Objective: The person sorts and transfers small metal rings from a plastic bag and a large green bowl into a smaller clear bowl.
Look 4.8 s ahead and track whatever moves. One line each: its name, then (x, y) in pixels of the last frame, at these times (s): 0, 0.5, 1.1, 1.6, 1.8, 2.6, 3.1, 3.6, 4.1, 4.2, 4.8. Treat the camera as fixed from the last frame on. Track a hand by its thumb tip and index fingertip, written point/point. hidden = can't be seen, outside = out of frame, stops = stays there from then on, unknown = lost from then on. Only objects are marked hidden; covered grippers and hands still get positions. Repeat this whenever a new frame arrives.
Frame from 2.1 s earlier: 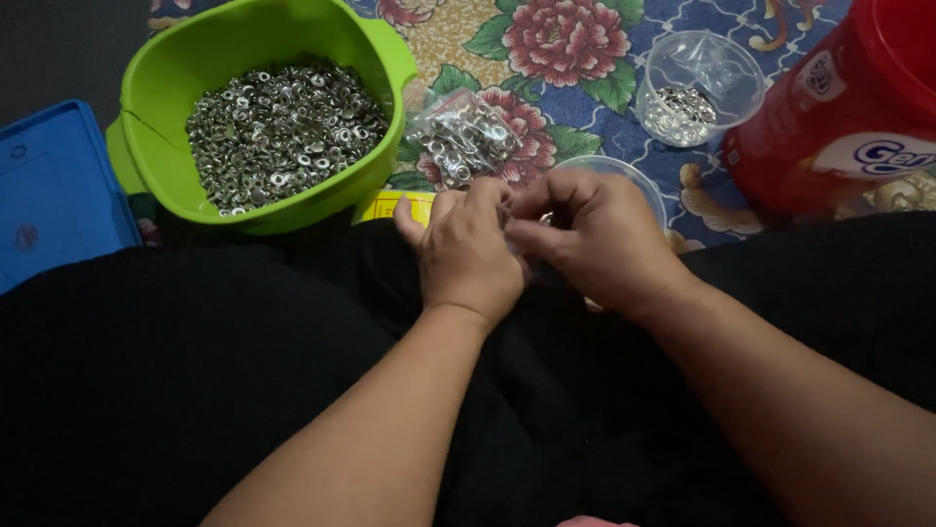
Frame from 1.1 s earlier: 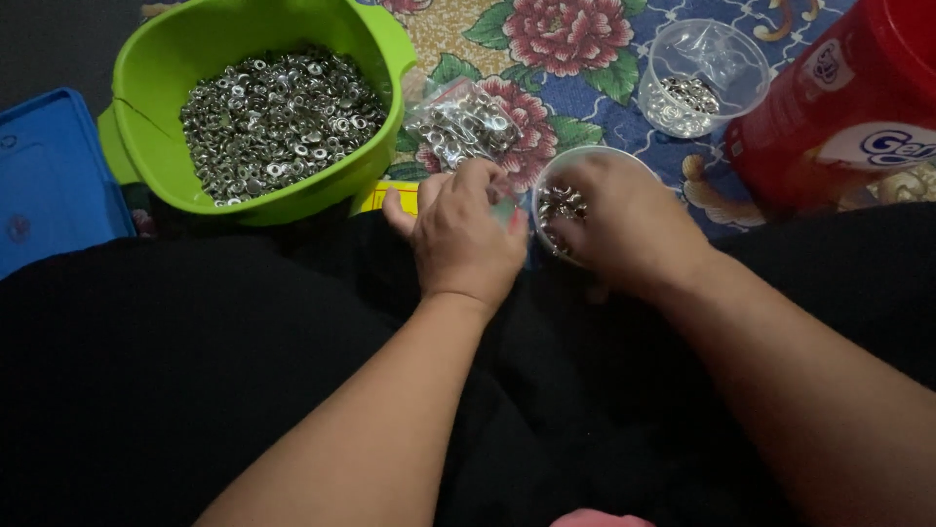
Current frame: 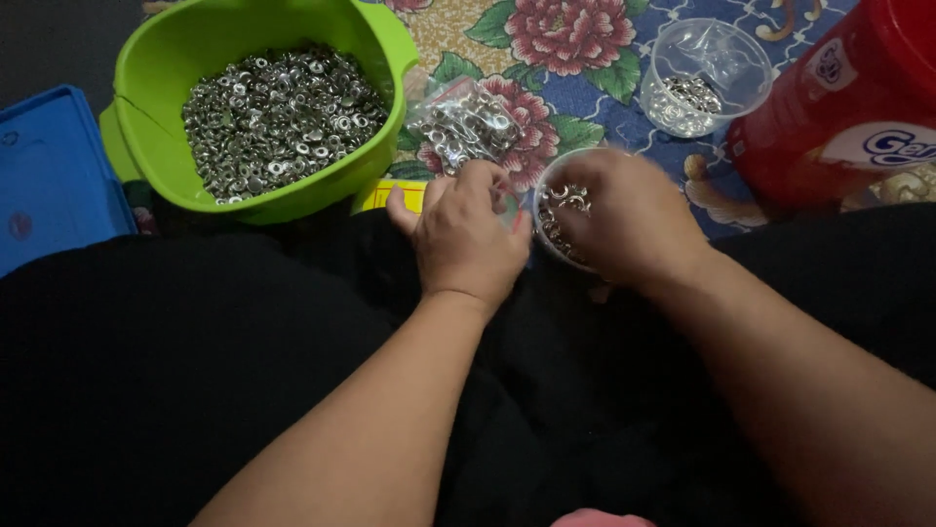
right hand: (558, 215)/(553, 192) (563, 225)/(567, 215) (539, 209)/(520, 184) (561, 247)/(556, 227) (567, 231)/(554, 224) (572, 245)/(571, 237) (572, 225)/(577, 225) (574, 214)/(565, 208) (553, 205)/(545, 187) (566, 224)/(566, 210) (530, 210)/(525, 187)

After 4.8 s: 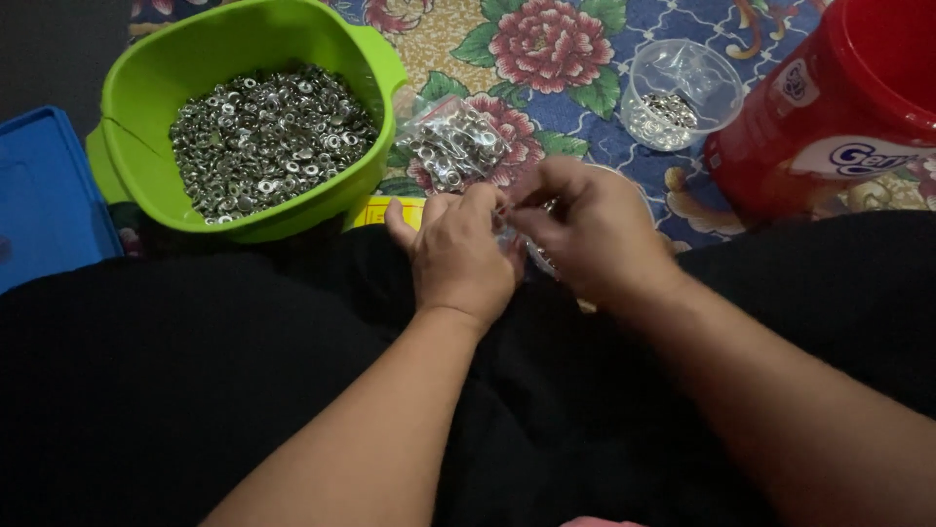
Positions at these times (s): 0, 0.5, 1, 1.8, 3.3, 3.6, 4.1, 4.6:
right hand: (512, 224)/(507, 202) (550, 257)/(549, 242) (541, 245)/(546, 234) (554, 271)/(549, 255) (558, 261)/(552, 249) (535, 226)/(533, 221) (540, 232)/(538, 217) (555, 258)/(548, 247)

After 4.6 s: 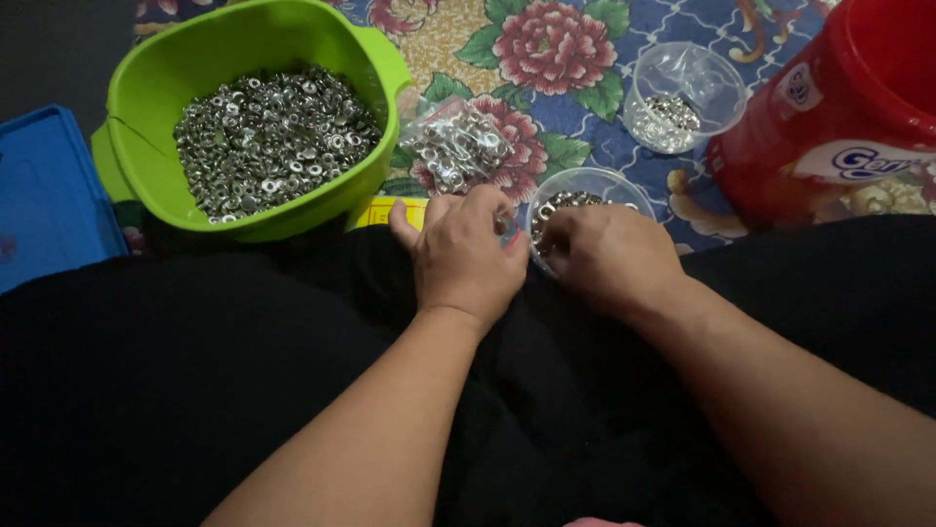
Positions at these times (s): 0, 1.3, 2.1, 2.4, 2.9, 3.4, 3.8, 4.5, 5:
small clear plastic zip bag: (507, 227) (489, 152) (523, 237) (523, 235) (523, 238) (526, 237) (525, 239) (523, 229) (521, 239)
left hand: (521, 231)/(502, 220) (442, 82)/(472, 59) (537, 245)/(523, 229) (538, 246)/(522, 229) (538, 246)/(521, 233) (541, 246)/(523, 235) (536, 247)/(524, 234) (534, 241)/(522, 229) (520, 260)/(523, 224)
right hand: (558, 260)/(551, 249) (540, 199)/(538, 216) (567, 261)/(552, 247) (560, 262)/(559, 244) (569, 253)/(564, 243) (571, 245)/(560, 229) (574, 240)/(562, 218) (556, 223)/(544, 191) (531, 234)/(516, 211)

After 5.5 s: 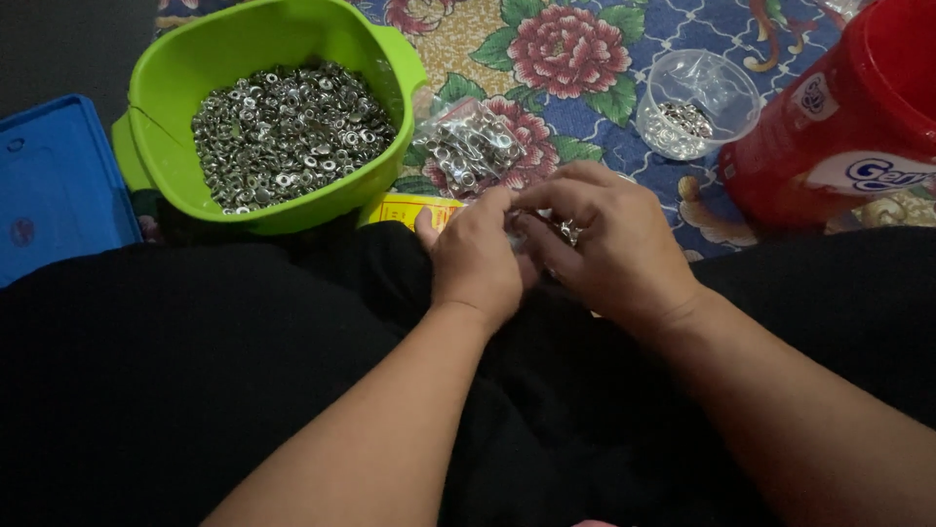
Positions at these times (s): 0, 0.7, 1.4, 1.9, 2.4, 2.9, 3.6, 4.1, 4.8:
small clear plastic zip bag: (519, 239) (518, 223) (516, 225) (522, 231) (517, 228) (521, 217) (489, 211) (492, 209) (503, 217)
left hand: (518, 260)/(519, 221) (535, 230)/(521, 221) (531, 236)/(520, 223) (532, 245)/(519, 221) (526, 243)/(519, 215) (529, 232)/(520, 210) (511, 210)/(490, 194) (514, 208)/(493, 193) (522, 219)/(504, 204)
right hand: (528, 224)/(514, 205) (567, 255)/(556, 251) (569, 236)/(565, 227) (536, 229)/(531, 211) (537, 236)/(523, 216) (563, 221)/(551, 201) (574, 258)/(570, 258) (584, 229)/(589, 234) (556, 204)/(554, 194)

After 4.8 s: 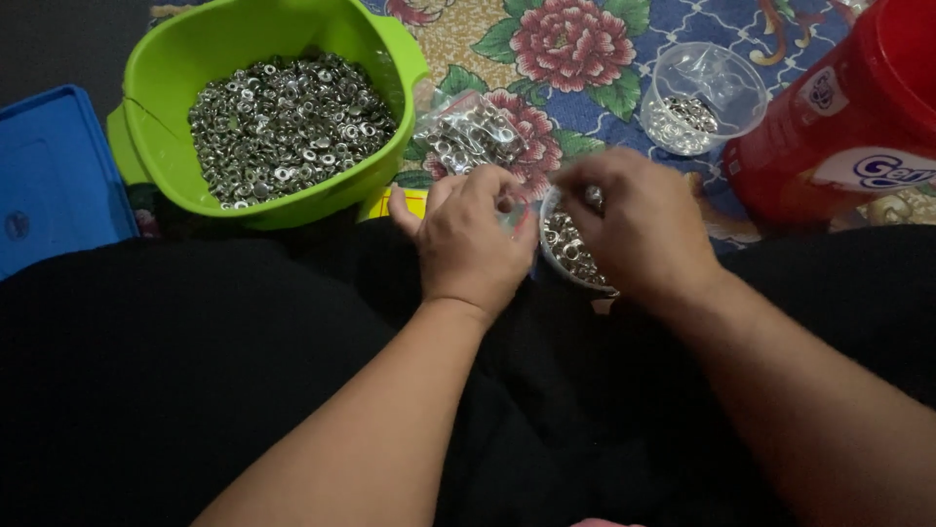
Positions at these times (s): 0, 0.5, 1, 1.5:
right hand: (565, 199)/(563, 189) (569, 217)/(571, 209) (553, 195)/(558, 188) (561, 231)/(568, 206)

